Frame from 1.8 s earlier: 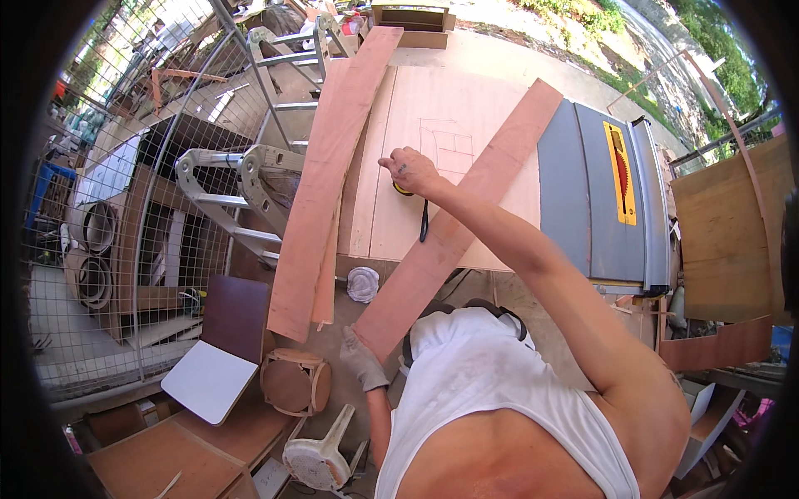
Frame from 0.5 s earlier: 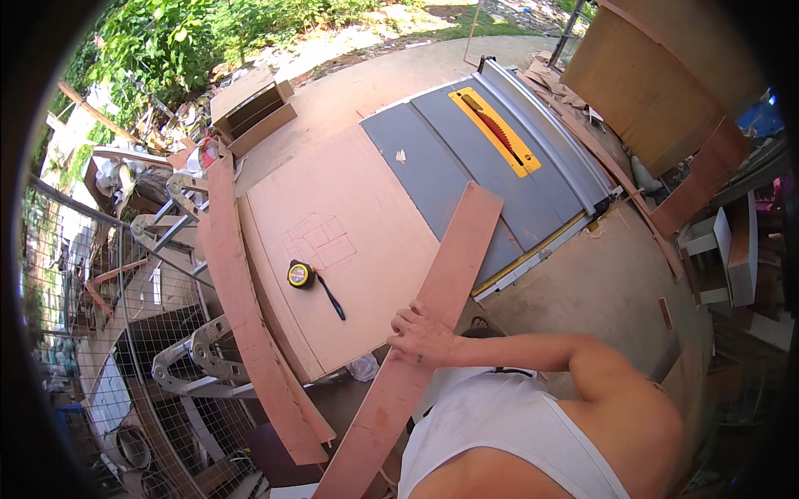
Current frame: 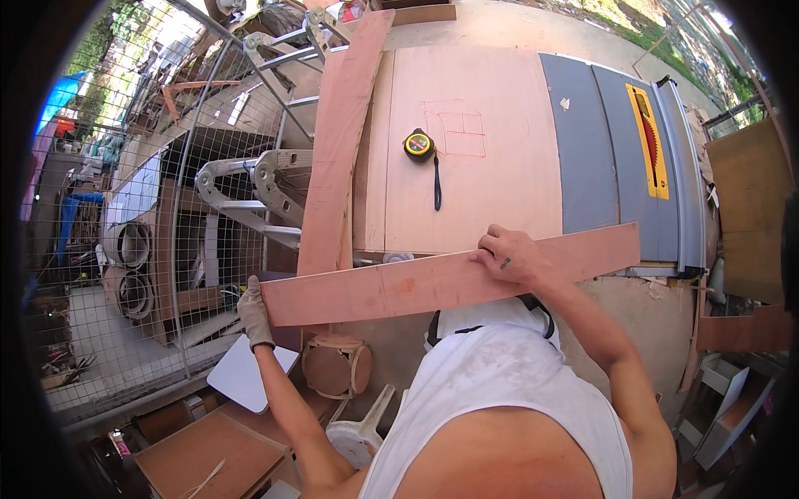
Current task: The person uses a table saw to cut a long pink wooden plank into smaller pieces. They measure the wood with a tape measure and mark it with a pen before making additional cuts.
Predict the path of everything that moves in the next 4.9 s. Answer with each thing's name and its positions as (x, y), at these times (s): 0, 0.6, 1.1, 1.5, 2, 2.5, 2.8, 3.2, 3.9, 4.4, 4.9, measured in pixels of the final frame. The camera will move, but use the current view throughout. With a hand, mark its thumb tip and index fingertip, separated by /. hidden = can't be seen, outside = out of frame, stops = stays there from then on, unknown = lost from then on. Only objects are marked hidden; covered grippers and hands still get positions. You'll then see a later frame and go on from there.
long pink wooden plank: (449, 281) (465, 252) (536, 238) stops
yellow and black tape measure: (418, 146) (428, 164) (438, 184) (533, 245) (623, 247) (620, 269) (616, 267) (645, 264) (650, 240) (638, 232) (563, 168)
silver table saw rip fence: (684, 175) (684, 175) (684, 175) (684, 175) (684, 175) (684, 175) (684, 175) (684, 175) (684, 175) (684, 175) (657, 179)
left hand: (253, 276)/(263, 300) (262, 236)/(263, 237) (384, 202)/(367, 168) (545, 254)/(538, 215) (622, 259)/(626, 223) (618, 278)/(619, 238) (615, 277)/(614, 236) (652, 265)/(639, 243) (660, 256)/(648, 216) (647, 250)/(637, 219) (561, 183)/(564, 152)
right hand: (477, 253)/(486, 250) (401, 167)/(402, 151) (434, 170)/(432, 162) (592, 264)/(554, 240) (655, 283)/(649, 278) (653, 235)/(641, 227) (663, 246)/(651, 232) (653, 315)/(640, 316) (654, 249)/(647, 233) (657, 296)/(665, 285) (636, 290)/(643, 286)

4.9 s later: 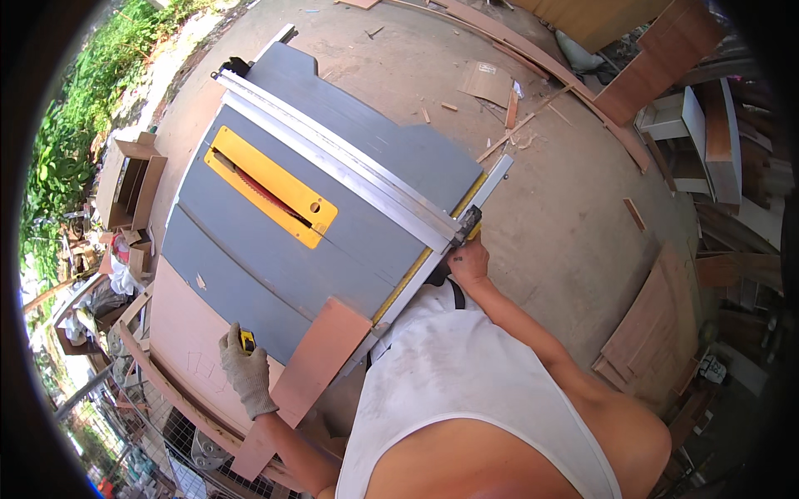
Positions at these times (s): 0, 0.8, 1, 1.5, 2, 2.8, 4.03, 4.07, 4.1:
yellow and black tape measure: (246, 341) (275, 304) (276, 310) (306, 288) (317, 289) (322, 297) (269, 277) stops
silver table saw rip fence: (337, 156) (349, 150) (350, 153) (390, 120) (389, 101) (380, 101) stops
left hand: (256, 352)/(236, 324) (285, 316)/(266, 286) (288, 319)/(269, 289) (314, 297)/(296, 268) (325, 293)/(312, 263) (333, 300)/(309, 271) (266, 289)/(260, 265) stops
right hand: (455, 248)/(460, 232) (448, 264)/(463, 237) (447, 255)/(455, 238) (458, 253)/(465, 236) (460, 255)/(466, 255) (339, 272)/(336, 261) (355, 161)/(358, 171) stops

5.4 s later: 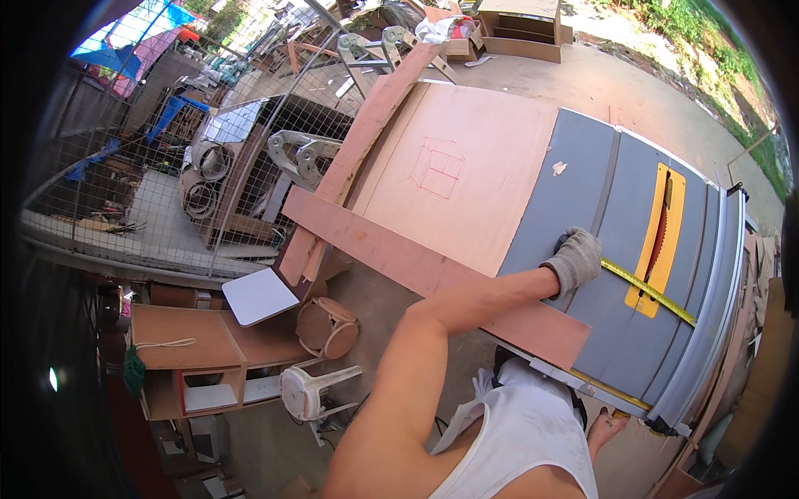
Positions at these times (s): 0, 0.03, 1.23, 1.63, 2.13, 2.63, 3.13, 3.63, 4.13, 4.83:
yellow and black tape measure: (594, 261) (587, 261) (583, 251) (581, 249) (582, 245) (588, 247) (591, 250) stops
silver table saw rip fence: (714, 312) (712, 299) (704, 318) (702, 314) (698, 315) (704, 316) stops
left hand: (575, 265)/(580, 256) (571, 267)/(576, 257) (576, 249)/(574, 245) (575, 250)/(573, 243) (580, 243)/(574, 241) (586, 245)/(581, 240) (588, 248)/(584, 244) (591, 252)/(588, 245) stops
right hand: (608, 408)/(629, 402) (610, 404)/(630, 397) (606, 410)/(612, 412) (601, 410)/(607, 408) (593, 409)/(596, 408) (601, 399)/(618, 404) (597, 409)/(607, 405) stops

